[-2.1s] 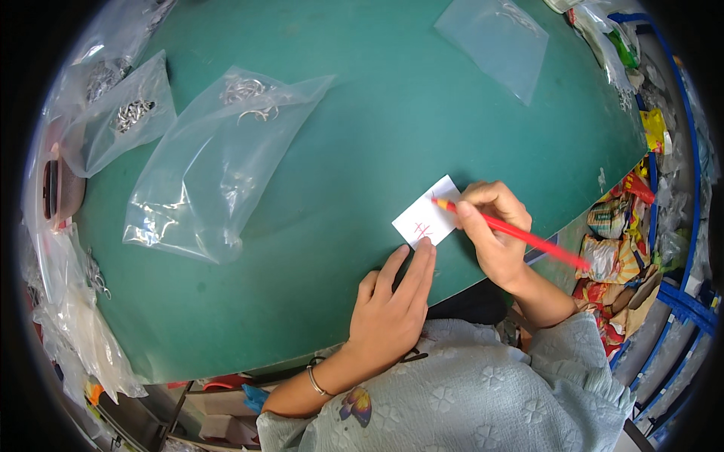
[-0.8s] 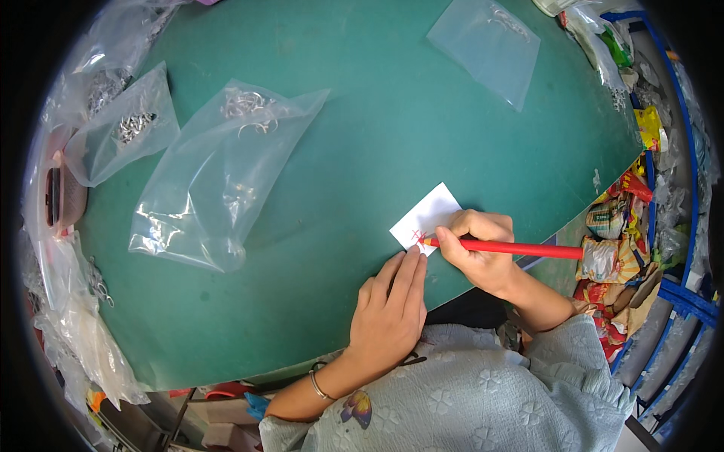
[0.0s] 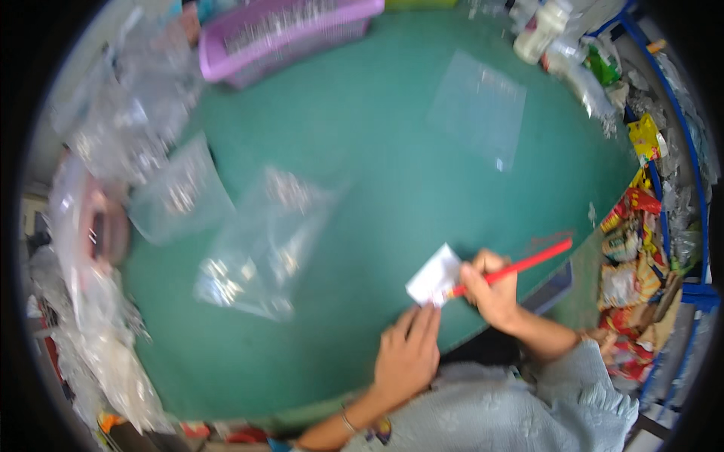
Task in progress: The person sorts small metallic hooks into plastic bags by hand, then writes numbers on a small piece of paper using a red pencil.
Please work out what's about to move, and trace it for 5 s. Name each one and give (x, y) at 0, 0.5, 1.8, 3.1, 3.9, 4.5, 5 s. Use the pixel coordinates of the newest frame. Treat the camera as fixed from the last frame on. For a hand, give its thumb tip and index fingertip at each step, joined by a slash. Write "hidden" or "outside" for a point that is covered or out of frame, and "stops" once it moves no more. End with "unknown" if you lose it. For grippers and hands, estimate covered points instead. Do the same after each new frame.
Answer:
red pencil: (509, 270) (505, 290) (519, 315) (503, 286) stops
left hand: (431, 343)/(434, 310) (435, 339)/(433, 314) (472, 318)/(481, 316) (438, 332)/(443, 303) stops
right hand: (460, 268)/(473, 285) (457, 308)/(462, 309) (481, 308)/(483, 306) (451, 273)/(461, 278) stops

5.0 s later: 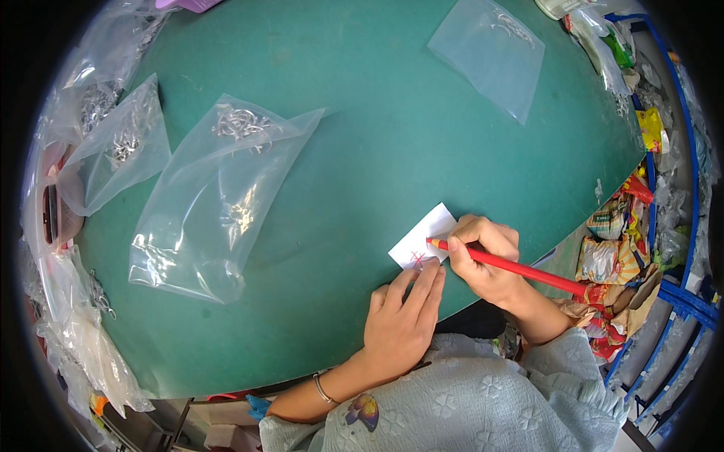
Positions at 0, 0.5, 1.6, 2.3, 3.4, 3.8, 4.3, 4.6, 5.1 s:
red pencil: (507, 264) (508, 263) (517, 261) (518, 259) (538, 201) (546, 225) (514, 260) (523, 271) (504, 136)
small white paper slip: (423, 238) (423, 238) (423, 238) (423, 238) (424, 228) (411, 204) (446, 237) (462, 239) (411, 240)
right hand: (448, 236)/(464, 245) (448, 240)/(464, 247) (455, 227)/(471, 240) (454, 231)/(471, 242) (509, 188)/(506, 215) (522, 210)/(507, 223) (498, 239)/(477, 232) (502, 244)/(480, 247) (492, 125)/(508, 104)

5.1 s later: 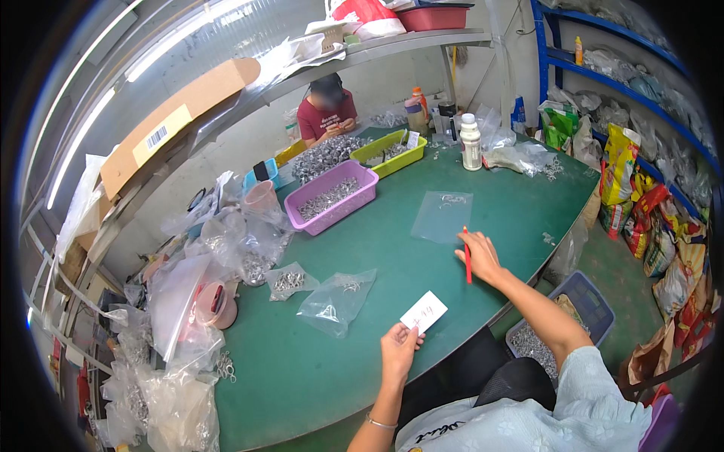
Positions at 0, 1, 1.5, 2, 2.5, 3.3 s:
red pencil: (467, 255) (469, 245) (477, 237) (491, 248) (488, 251) hidden
small white paper slip: (424, 313) (437, 247) (446, 207) (451, 234) hidden hidden
clear plastic bag with a few hooks: (442, 217) (444, 211) (449, 219) (450, 247) (437, 257) (422, 277)
left hand: (416, 325)/(418, 324) (432, 258)/(433, 258) (442, 237)/(437, 243) (438, 274)/(423, 280) (428, 265)/(407, 255) (406, 280)/(405, 272)
right hand: (458, 254)/(459, 239) (458, 232)/(460, 229) (466, 228)/(467, 223) (472, 239)/(474, 234) (463, 246)/(467, 243) (392, 208)/(412, 218)

